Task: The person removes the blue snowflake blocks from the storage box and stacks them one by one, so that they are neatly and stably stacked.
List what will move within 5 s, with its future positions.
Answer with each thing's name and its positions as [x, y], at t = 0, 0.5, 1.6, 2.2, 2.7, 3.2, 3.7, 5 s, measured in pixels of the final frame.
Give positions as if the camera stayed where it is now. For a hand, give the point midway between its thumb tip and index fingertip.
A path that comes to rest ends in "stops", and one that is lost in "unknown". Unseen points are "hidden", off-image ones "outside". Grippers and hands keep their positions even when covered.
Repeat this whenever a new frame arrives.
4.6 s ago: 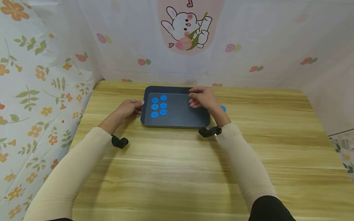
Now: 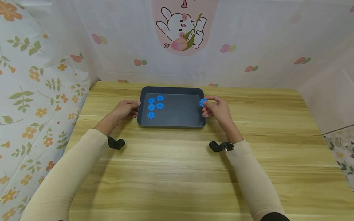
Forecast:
blue snowflake block: [203, 103] [215, 102] [217, 108] stops
right hand: [205, 101] [218, 99] [221, 105] [221, 106] [219, 94] [201, 88] [184, 93] [162, 104]

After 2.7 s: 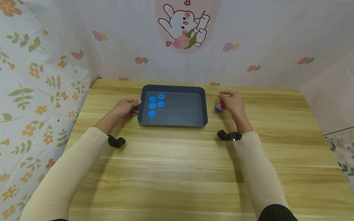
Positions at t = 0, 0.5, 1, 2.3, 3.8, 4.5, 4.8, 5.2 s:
blue snowflake block: [161, 104] [161, 104] [161, 104] [160, 105] [171, 102] [186, 103] [192, 103] [204, 102]
right hand: [221, 93] [202, 87] [186, 92] [163, 103] [172, 102] [187, 102] [194, 101] [205, 100]

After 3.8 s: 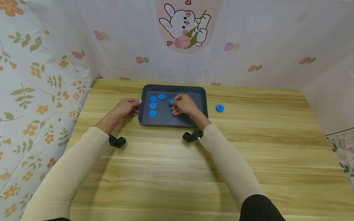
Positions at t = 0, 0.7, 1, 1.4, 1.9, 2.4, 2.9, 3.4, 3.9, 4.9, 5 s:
blue snowflake block: [171, 101] [186, 103] [193, 103] [205, 101] [220, 103] [220, 107] stops
right hand: [173, 102] [187, 101] [194, 101] [206, 100] [221, 102] [224, 105] [224, 105] [226, 101] [216, 85] [182, 85] [179, 86]

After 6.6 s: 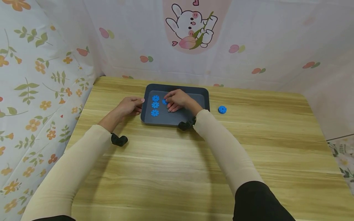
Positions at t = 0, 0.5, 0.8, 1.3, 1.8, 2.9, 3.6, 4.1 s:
blue snowflake block: [165, 101] [166, 103] [168, 104] [171, 105] [180, 104] [203, 106] [221, 104] [223, 108]
right hand: [166, 99] [166, 103] [169, 106] [171, 102] [180, 102] [205, 103] [224, 102] [227, 105]

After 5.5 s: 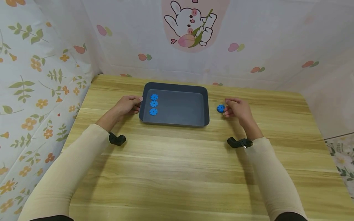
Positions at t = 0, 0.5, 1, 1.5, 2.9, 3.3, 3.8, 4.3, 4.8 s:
blue snowflake block: [154, 111] [154, 111] [154, 111] [154, 111] [154, 111] [153, 112] [155, 112] [161, 110] [172, 104]
right hand: [227, 99] [214, 88] [197, 87] [181, 91] [154, 110] [155, 113] [157, 113] [162, 112] [171, 104]

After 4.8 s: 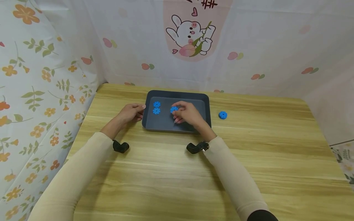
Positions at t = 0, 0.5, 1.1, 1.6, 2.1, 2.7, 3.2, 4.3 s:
blue snowflake block: [174, 110] [192, 107] [208, 106] [220, 107] [224, 112] [223, 113] [223, 114] [221, 117]
right hand: [173, 110] [192, 104] [209, 104] [222, 104] [228, 110] [228, 112] [227, 113] [211, 99]

